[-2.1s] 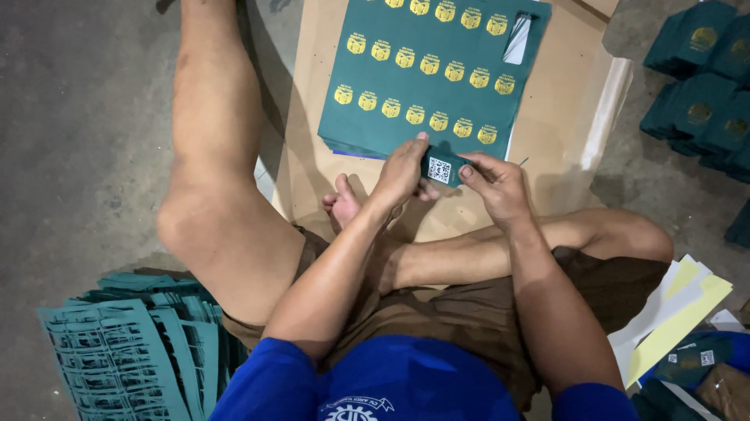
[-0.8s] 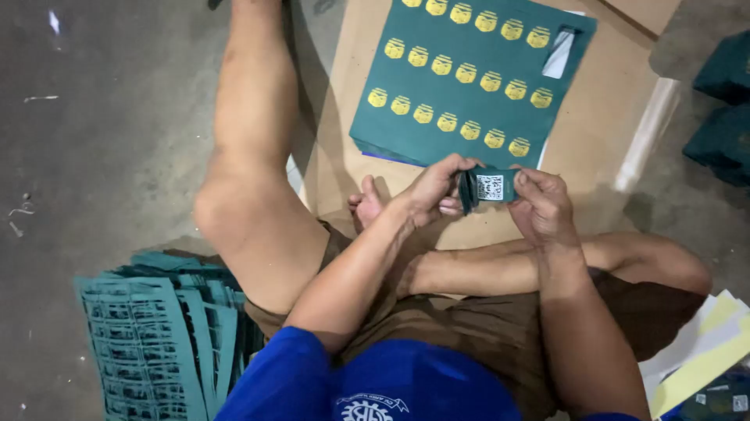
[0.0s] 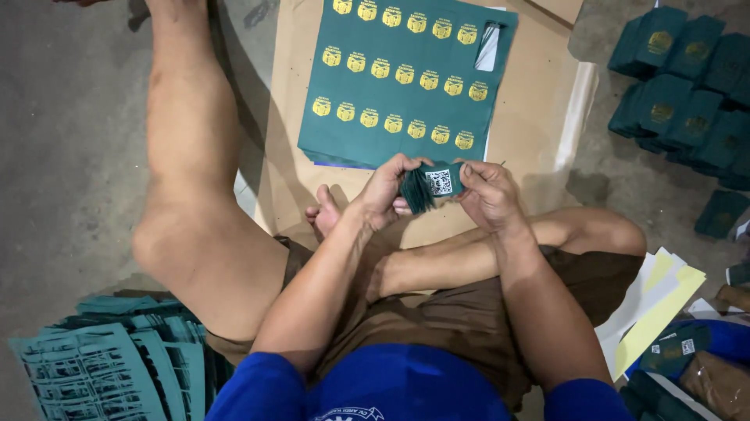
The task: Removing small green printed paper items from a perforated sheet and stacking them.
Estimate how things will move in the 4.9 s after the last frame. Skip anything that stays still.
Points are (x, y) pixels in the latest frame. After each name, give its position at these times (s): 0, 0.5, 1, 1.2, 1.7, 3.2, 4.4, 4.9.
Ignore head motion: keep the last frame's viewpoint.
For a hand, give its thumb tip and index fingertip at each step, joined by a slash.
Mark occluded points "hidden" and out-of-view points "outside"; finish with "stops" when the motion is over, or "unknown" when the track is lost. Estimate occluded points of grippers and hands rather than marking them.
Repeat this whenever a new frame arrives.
left hand: (414, 161)/(429, 169) (416, 161)/(432, 172) (417, 160)/(431, 171) (417, 160)/(432, 171) (416, 161)/(432, 173) (439, 162)/(431, 153) (467, 211)/(475, 163) (464, 212)/(481, 172)
right hand: (468, 168)/(452, 165) (470, 170)/(452, 168) (471, 168)/(461, 171) (472, 168)/(463, 172) (471, 170)/(457, 170) (439, 186)/(430, 168) (445, 184)/(443, 170) (446, 193)/(446, 178)

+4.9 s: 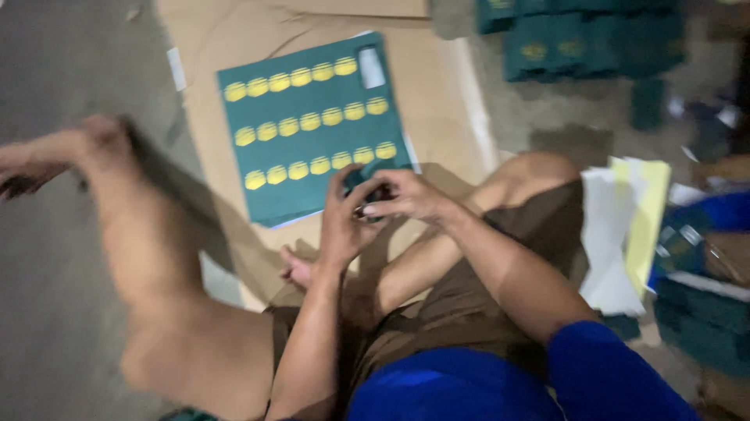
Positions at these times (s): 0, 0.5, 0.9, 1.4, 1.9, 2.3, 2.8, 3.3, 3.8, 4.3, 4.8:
bundle of green printed tags: (366, 191) (568, 99) (664, 92) (647, 94) (638, 100) (627, 98) (614, 97) stops
stack of green perforated sheets: (314, 126) (314, 126) (314, 126) (314, 126) (314, 126) (314, 126) (293, 129) (288, 120) (293, 115) (295, 121) (301, 117)
left hand: (393, 218)/(382, 180) (404, 210)/(387, 177) (406, 214)/(399, 197) (406, 215)/(399, 198) (401, 216)/(394, 199) (249, 155)/(243, 148) (182, 115)/(203, 122) (175, 124)/(198, 135) (217, 170)/(225, 187) (224, 187)/(229, 201) (308, 107)/(301, 105)
right hand: (371, 210)/(367, 197) (552, 131)/(574, 129) (646, 107)/(675, 106) (638, 115)/(661, 112) (622, 119)/(656, 105) (555, 70)/(558, 49) (344, 63)/(348, 69) (356, 54)/(352, 54) (399, 150)/(389, 144) (398, 156)/(393, 149) (394, 121)/(394, 108)

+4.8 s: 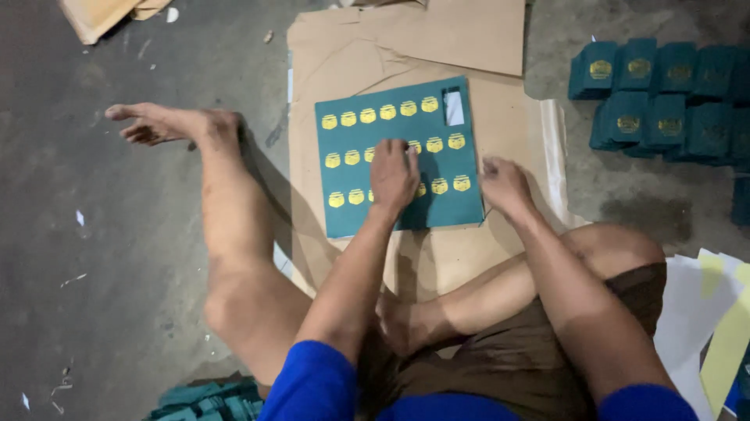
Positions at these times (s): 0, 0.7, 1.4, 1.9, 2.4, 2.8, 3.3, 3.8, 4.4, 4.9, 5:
stack of green perforated sheets: (398, 157) (384, 136) (382, 139) (387, 141) (383, 147) (383, 150) (385, 150) (383, 149) (378, 161) stops
left hand: (407, 149)/(400, 147) (416, 134)/(414, 136) (414, 138)/(413, 139) (413, 138)/(412, 140) (410, 141)/(411, 146) (411, 142)/(411, 148) (412, 143)/(412, 148) (414, 142)/(412, 139) (415, 156)/(417, 134) stops
right hand: (483, 174)/(485, 161) (452, 164)/(457, 144) (447, 172)/(457, 148) (453, 160)/(451, 146) (450, 154)/(441, 157) (450, 156)/(442, 160) (452, 157)/(448, 154) (451, 150)/(448, 143) (442, 135)/(433, 151) (444, 136)/(432, 144) (444, 136)/(432, 144)

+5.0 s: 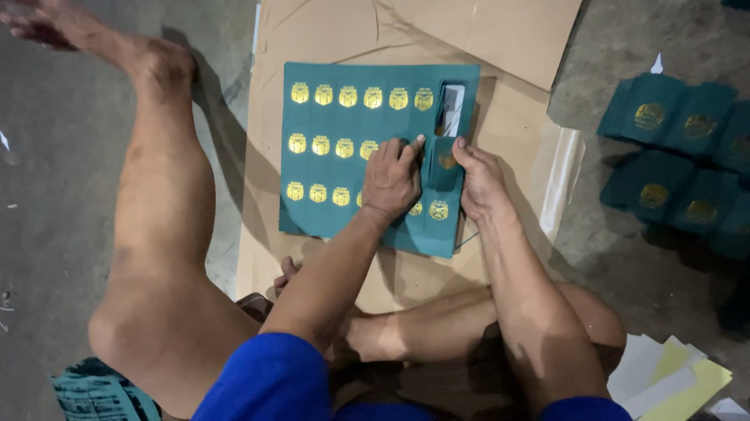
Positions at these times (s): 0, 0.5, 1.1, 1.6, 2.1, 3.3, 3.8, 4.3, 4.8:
bundle of green printed tags: (444, 163) (450, 162) (438, 164) (425, 162) (425, 216) (408, 233) (410, 236) (401, 237) (398, 227)
left hand: (416, 162)/(422, 137) (420, 153)/(420, 143) (454, 152)/(438, 161) (431, 144)/(425, 144) (434, 220)/(417, 192) (375, 198)/(394, 215) (386, 207)/(399, 225) (384, 207)/(392, 232) (391, 201)/(390, 203)
right hand: (460, 139)/(443, 143) (464, 138)/(442, 144) (459, 137)/(445, 144) (457, 144)/(454, 160) (441, 225)/(430, 202) (416, 235)/(411, 224) (435, 232)/(423, 223) (439, 231)/(424, 221) (418, 236)/(407, 222)

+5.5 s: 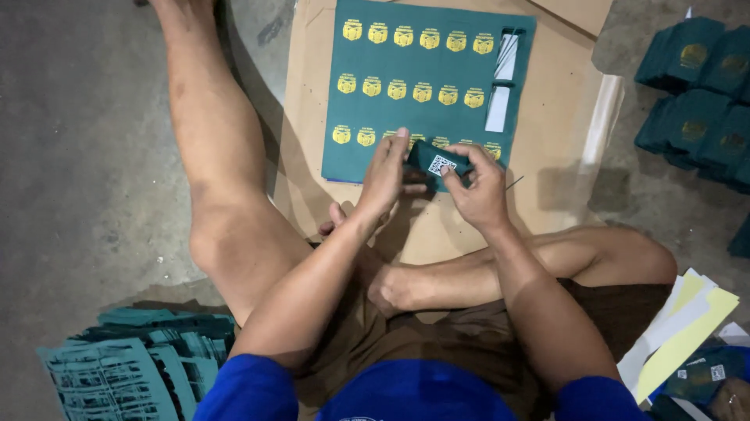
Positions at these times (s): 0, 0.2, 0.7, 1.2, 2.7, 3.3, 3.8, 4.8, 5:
bundle of green printed tags: (439, 164) (429, 172) (424, 171) (432, 174) (432, 181) stops
left hand: (405, 133)/(409, 134) (417, 143)/(422, 151) (405, 140)/(415, 154) (406, 142)/(414, 156) (415, 151)/(435, 174) (419, 154)/(438, 170) stops
right hand: (444, 169)/(446, 152) (431, 177)/(434, 158) (442, 177)/(441, 165) (452, 174)/(447, 176) (474, 173)/(461, 164) (474, 177)/(462, 167) (474, 178)/(459, 171) stops

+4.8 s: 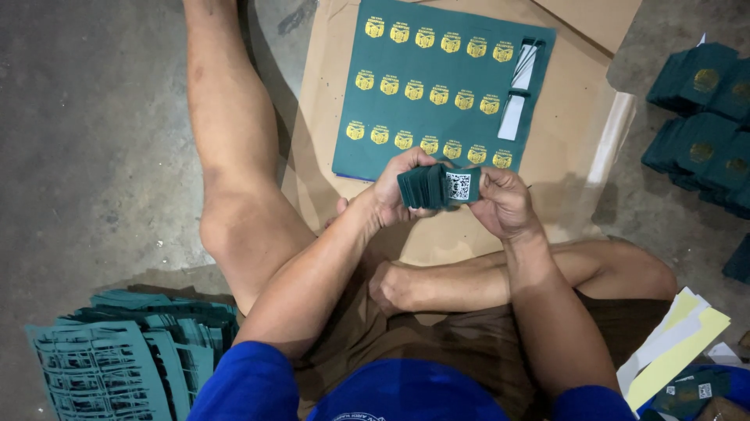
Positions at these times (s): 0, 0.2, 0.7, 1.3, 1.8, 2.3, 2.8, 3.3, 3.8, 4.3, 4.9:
bundle of green printed tags: (442, 186) (441, 184) (440, 168) (448, 175) (450, 176) (450, 179) (449, 182) (447, 184) (453, 178) (460, 172) (522, 223)
left hand: (431, 157)/(452, 172) (429, 156)/(452, 170) (425, 137)/(428, 159) (430, 150)/(437, 165) (432, 151)/(452, 181) (430, 154)/(447, 178) (433, 156)/(454, 173) (432, 157)/(447, 174) (440, 150)/(448, 159) (475, 168)/(474, 150) (529, 268)/(554, 195)
right hand: (486, 181)/(469, 172) (486, 179)/(468, 174) (478, 169)/(457, 159) (475, 164)/(462, 161) (482, 165)/(467, 164) (487, 167)/(469, 167) (488, 169)/(469, 168) (485, 173)/(465, 174) (485, 172)/(466, 162) (470, 187)/(472, 179) (510, 236)/(513, 232)

